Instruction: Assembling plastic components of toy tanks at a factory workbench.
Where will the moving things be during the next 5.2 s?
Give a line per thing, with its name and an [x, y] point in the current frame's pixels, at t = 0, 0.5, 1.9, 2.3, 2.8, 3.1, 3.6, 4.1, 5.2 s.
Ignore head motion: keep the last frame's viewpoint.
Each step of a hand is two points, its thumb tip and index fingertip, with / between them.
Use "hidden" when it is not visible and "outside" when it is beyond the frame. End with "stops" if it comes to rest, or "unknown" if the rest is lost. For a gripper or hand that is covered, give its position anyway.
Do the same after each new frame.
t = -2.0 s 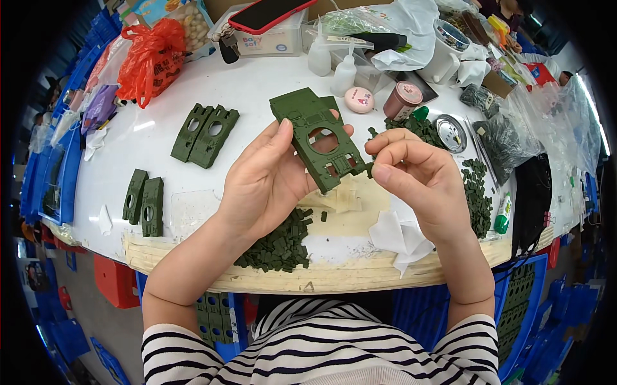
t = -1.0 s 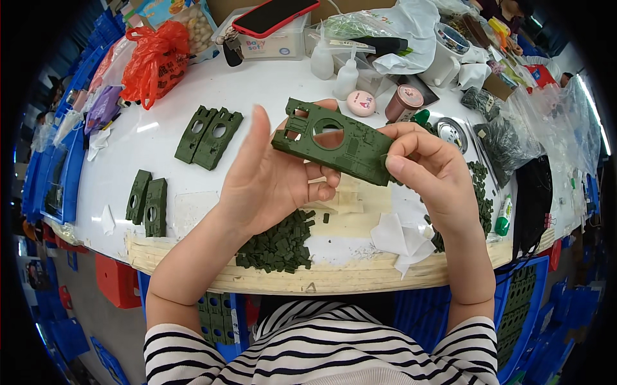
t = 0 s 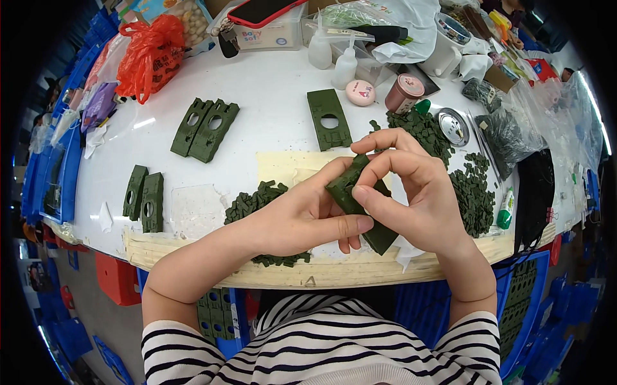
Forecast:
green plastic tank hull: [362, 202] [360, 200] [334, 163] [326, 161] [327, 162] [327, 162] [311, 139] [311, 139] [314, 143]
small green plastic hatch piece: hidden hidden hidden hidden hidden hidden [404, 163] [375, 158] [358, 170]
left hand: [370, 223]/[355, 169] [371, 219]/[365, 168] [343, 175]/[351, 146] [355, 185]/[351, 122] [349, 184]/[353, 130] [351, 185]/[354, 131] [333, 155]/[335, 107] [334, 160]/[332, 113] [338, 166]/[339, 120]
right hand: [362, 196]/[366, 189] [364, 196]/[367, 189] [383, 202]/[400, 127] [431, 197]/[438, 185] [435, 209]/[440, 205] [438, 206]/[439, 201] [410, 162]/[411, 158] [383, 160]/[383, 157] [369, 175]/[377, 168]

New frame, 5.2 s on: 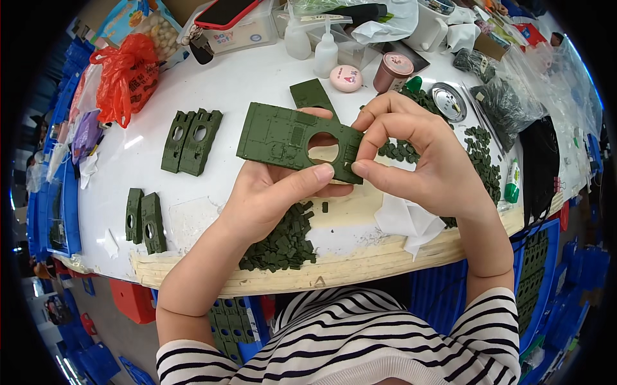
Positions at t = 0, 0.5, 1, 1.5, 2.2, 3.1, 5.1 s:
green plastic tank hull: [301, 142] [301, 143] [303, 145] [304, 147] [289, 137] [352, 225] [181, 233]
small green plastic hatch piece: [352, 166] [351, 167] [351, 171] [352, 168] [340, 154] hidden hidden
left hand: [328, 165]/[325, 113] [330, 166]/[326, 114] [335, 171]/[328, 116] [335, 176]/[326, 118] [316, 157]/[309, 105] [354, 246]/[385, 208] unknown
right hand: [364, 169]/[372, 161] [367, 171]/[375, 161] [371, 171]/[376, 162] [368, 172]/[374, 160] [368, 174]/[356, 154] [375, 165]/[349, 141] [360, 146]/[359, 142]

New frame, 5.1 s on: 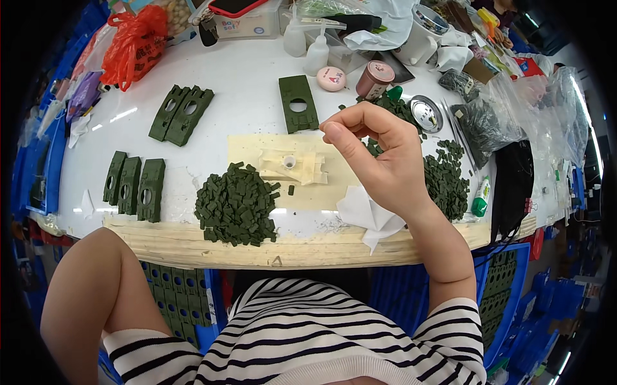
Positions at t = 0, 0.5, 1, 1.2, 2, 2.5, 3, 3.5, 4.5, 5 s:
green plastic tank hull: [189, 116] [189, 116] [189, 116] [189, 116] [189, 116] [189, 116] [193, 109] [195, 100] [246, 108] [273, 127]
right hand: [330, 132]/[330, 129] [330, 134]/[330, 132] [315, 171]/[339, 173] [286, 247]/[306, 242] [283, 248]/[290, 240] [292, 250]/[299, 247] [351, 134]/[378, 143] [418, 90]/[423, 61] [357, 129]/[371, 117] [367, 144]/[371, 139]

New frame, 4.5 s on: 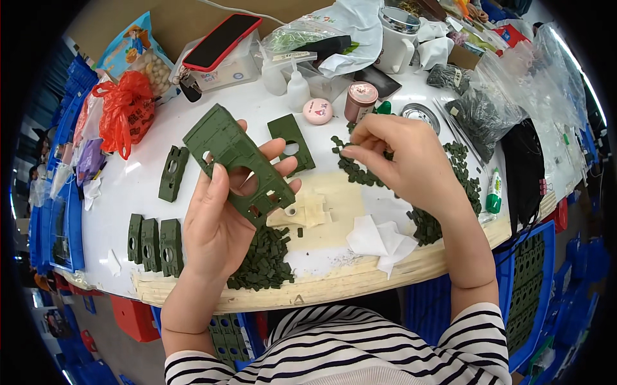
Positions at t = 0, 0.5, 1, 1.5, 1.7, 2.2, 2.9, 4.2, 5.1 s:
green plastic tank hull: [238, 166] [268, 177] [286, 193] [297, 200] [304, 207] [317, 230] [317, 236] [312, 223] [254, 152]
small rounded green hatch cover: hidden hidden [340, 151] [336, 158] [338, 163] [324, 207] [323, 210] hidden hidden
left hand: [212, 165]/[241, 126] [247, 168]/[274, 141] [273, 187]/[294, 162] [258, 173]/[305, 164] [271, 179]/[313, 171] [301, 202]/[335, 202] [306, 206]/[338, 218] [287, 194]/[325, 187] [202, 147]/[258, 125]
right hand: [348, 163]/[359, 146] [367, 168]/[369, 162] [347, 153]/[346, 149] [343, 157]/[333, 150] [346, 162]/[339, 156] [336, 211]/[338, 201] [333, 216]/[336, 209] [344, 186]/[344, 179] [299, 276]/[301, 270]

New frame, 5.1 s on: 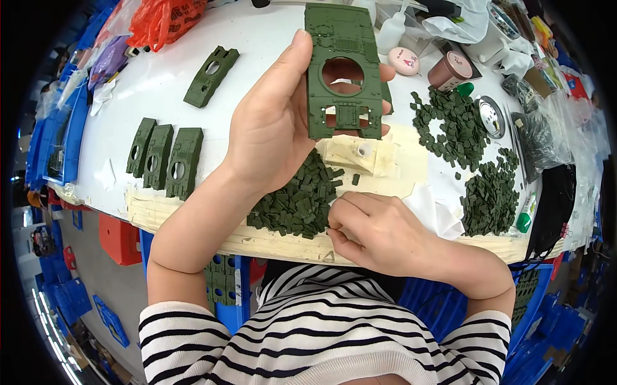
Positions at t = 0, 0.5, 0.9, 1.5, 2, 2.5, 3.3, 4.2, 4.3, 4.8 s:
green plastic tank hull: [342, 70] [341, 69] [353, 74] [328, 61] [327, 57] [324, 54] [362, 82] [377, 202] [378, 211] [375, 220]
small green plastic hatch piece: hidden hidden [434, 120] hidden hidden hidden [443, 118] [409, 226] [382, 231] [342, 245]
left hand: [290, 36]/[368, 40] [288, 34]/[362, 38] [321, 37]/[360, 39] [282, 23]/[347, 30] [280, 22]/[342, 28] [273, 22]/[340, 26] [331, 51]/[371, 43] [391, 129]/[404, 189] [389, 139]/[403, 193] [385, 175]/[402, 201]
right hand: [338, 231]/[345, 225] [376, 216]/[369, 213] [443, 129]/[433, 117] [359, 240]/[360, 217] [362, 245]/[356, 217] [372, 224]/[376, 218] [455, 120]/[438, 116] [420, 231]/[434, 218] [399, 239]/[409, 226] [367, 247]/[369, 238]

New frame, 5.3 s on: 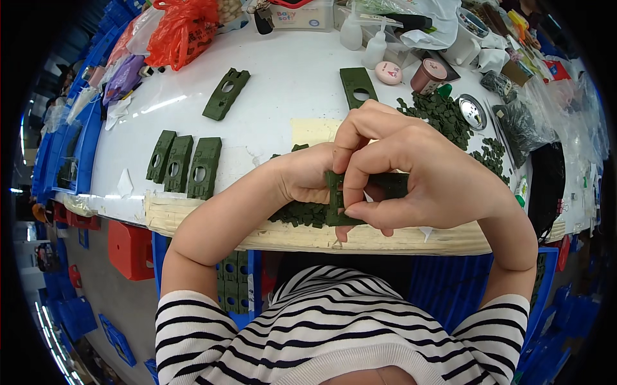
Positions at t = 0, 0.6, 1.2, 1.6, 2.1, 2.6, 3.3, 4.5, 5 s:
green plastic tank hull: [370, 196] [371, 197] [373, 155] [372, 124] [376, 122] [364, 103] [353, 86] stops
small green plastic hatch piece: hidden hidden hidden hidden hidden [422, 108] [408, 118] [382, 131] [380, 132]
left hand: [378, 162]/[396, 187] [377, 162]/[394, 183] [364, 98]/[405, 132] [345, 88]/[392, 102] [345, 89]/[394, 104] [327, 78]/[371, 80] [333, 80]/[347, 61] [336, 83]/[346, 62] [337, 89]/[349, 61]
right hand: [367, 209]/[365, 203] [371, 207]/[371, 202] [472, 148]/[476, 142] [461, 178]/[464, 173] [469, 165]/[476, 163] [430, 119]/[423, 101] [415, 122]/[407, 116] [389, 139]/[392, 134] [387, 139]/[394, 136]

